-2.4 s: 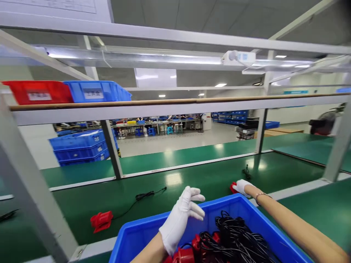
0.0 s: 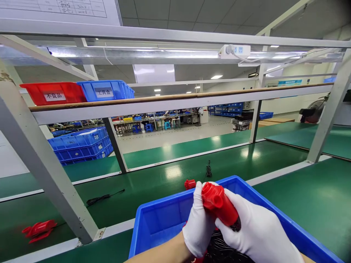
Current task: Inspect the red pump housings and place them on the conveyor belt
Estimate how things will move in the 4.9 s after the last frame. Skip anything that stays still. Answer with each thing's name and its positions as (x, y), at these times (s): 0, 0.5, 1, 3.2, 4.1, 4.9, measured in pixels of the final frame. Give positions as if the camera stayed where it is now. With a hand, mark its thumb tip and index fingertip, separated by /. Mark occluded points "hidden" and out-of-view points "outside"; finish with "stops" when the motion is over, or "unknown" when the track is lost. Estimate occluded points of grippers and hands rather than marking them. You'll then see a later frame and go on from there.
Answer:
red pump housing with black cord: (218, 203) (219, 204) (218, 198) (219, 174) (192, 188) (192, 188)
red pump housing with black cord: hidden hidden hidden hidden (186, 212) (217, 195)
left hand: (199, 182)/(221, 190) (200, 180)/(217, 192) (197, 181)/(217, 189) (202, 179)/(201, 173) (187, 168)/(191, 167) (203, 181)/(227, 190)
right hand: (223, 214)/(216, 190) (221, 220)/(215, 186) (228, 230)/(230, 223) (218, 166)/(223, 168) (193, 189)/(197, 194) (216, 208)/(217, 194)

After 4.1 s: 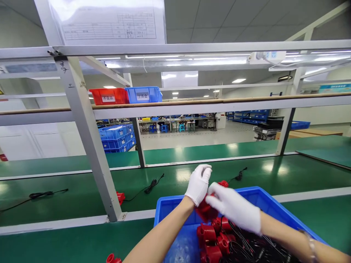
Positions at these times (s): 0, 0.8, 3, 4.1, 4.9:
red pump housing with black cord: (207, 209) (270, 179) (265, 144) (224, 188) (224, 188)
left hand: (209, 168)/(212, 169) (227, 183)/(251, 196) (212, 170)/(214, 172) (206, 167)/(208, 171) (207, 173)/(229, 181)
right hand: (215, 189)/(217, 195) (239, 211)/(239, 199) (262, 146)/(266, 148) outside (232, 192)/(232, 183)

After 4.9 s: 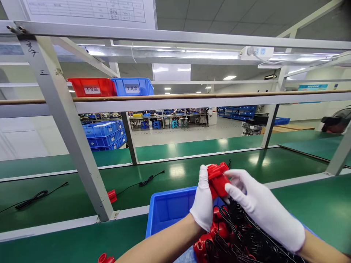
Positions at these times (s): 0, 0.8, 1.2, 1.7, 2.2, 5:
red pump housing with black cord: (218, 180) (236, 195) (233, 193) (229, 189) hidden hidden
left hand: (199, 167)/(220, 174) (213, 173)/(241, 179) (217, 172)/(236, 179) (223, 190)/(215, 166) (211, 170)/(211, 162) unknown
right hand: (224, 184)/(223, 176) (240, 207)/(239, 193) (247, 202)/(238, 181) (239, 209)/(232, 205) unknown

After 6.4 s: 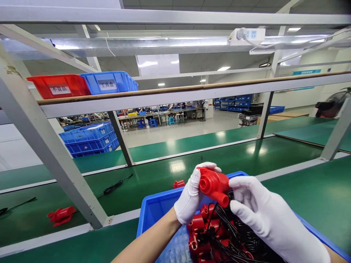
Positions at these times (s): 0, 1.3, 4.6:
red pump housing with black cord: (214, 185) (268, 145) hidden
left hand: (196, 168)/(215, 168) (197, 165)/(222, 188) (172, 156)/(189, 163)
right hand: (226, 201)/(228, 189) (277, 145)/(282, 158) (220, 220)/(213, 226)

